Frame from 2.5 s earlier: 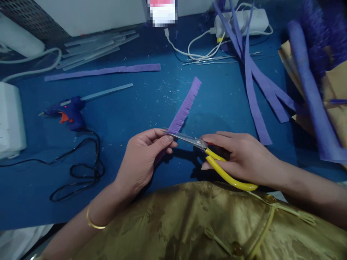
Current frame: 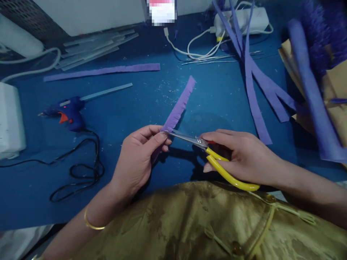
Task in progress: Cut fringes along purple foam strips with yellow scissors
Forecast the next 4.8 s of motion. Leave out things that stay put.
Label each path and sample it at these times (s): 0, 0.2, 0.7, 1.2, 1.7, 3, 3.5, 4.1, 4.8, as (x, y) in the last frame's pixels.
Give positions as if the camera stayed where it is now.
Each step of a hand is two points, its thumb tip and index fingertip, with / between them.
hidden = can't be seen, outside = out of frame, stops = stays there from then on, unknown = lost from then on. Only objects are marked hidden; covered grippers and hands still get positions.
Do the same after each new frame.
left hand: (172, 134)/(169, 132) (174, 135)/(169, 132) (174, 135)/(171, 133) (174, 136)/(170, 134) (178, 137)/(172, 137) (174, 135)/(171, 133) (175, 136)/(171, 135) (178, 136)/(172, 138) (176, 134)/(171, 139)
right hand: (200, 167)/(197, 144) (200, 167)/(197, 144) (200, 165)/(197, 145) (201, 164)/(198, 147) (201, 164)/(198, 146) (200, 166)/(198, 142) (200, 165)/(198, 144) (200, 165)/(197, 144) (201, 166)/(199, 154)

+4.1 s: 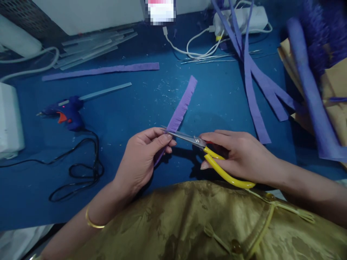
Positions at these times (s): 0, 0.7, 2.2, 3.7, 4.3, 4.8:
right hand: (199, 164)/(197, 143) (201, 166)/(199, 153) (199, 163)/(197, 143) (200, 164)/(199, 148) (200, 164)/(197, 142) (201, 165)/(198, 144)

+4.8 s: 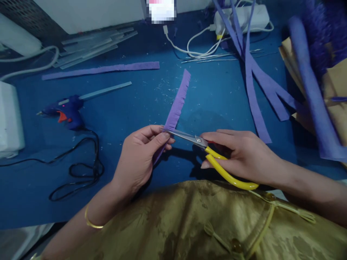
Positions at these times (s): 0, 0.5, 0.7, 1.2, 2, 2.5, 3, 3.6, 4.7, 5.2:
fringed purple foam strip: (173, 117) (175, 121) (174, 122) (175, 123) (173, 120) (173, 118) (175, 120) (175, 122) (155, 108) (157, 112)
left hand: (174, 133)/(170, 132) (176, 136)/(172, 135) (177, 135)/(172, 134) (174, 132)/(171, 136) (174, 134)/(171, 132) (174, 133)/(170, 134) (177, 136)/(173, 136) (175, 134)/(173, 137) (152, 111)/(153, 105) unknown
right hand: (201, 164)/(198, 143) (200, 164)/(197, 143) (201, 163)/(198, 145) (201, 164)/(201, 151) (200, 166)/(196, 142) (199, 163)/(197, 145) (200, 163)/(197, 144) (200, 164)/(198, 147) unknown

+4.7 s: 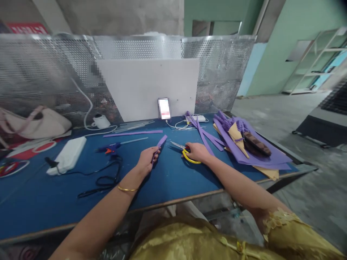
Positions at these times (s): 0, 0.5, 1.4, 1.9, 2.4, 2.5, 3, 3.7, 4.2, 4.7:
yellow-handled scissors: hidden hidden (189, 151) (187, 151) (186, 150) (186, 151) (186, 152) (182, 146) (185, 156) (182, 158)

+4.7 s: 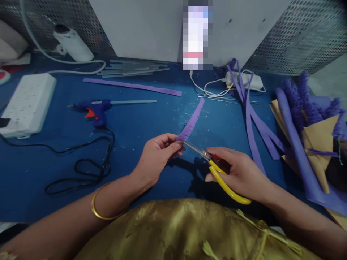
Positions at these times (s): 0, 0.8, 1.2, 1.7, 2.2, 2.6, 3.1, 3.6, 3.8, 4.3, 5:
fringed purple foam strip: (186, 132) (187, 132) (188, 135) (187, 136) (186, 139) (186, 137) (186, 136) (186, 136) (187, 137) (187, 139) (184, 138)
right hand: (203, 176)/(202, 156) (204, 176)/(203, 158) (203, 177)/(201, 158) (204, 176)/(202, 160) (205, 178)/(202, 170) (203, 177)/(200, 158) (204, 178)/(202, 159) (204, 177)/(202, 159) (203, 178)/(201, 159) (205, 178)/(201, 160) (203, 178)/(201, 157)

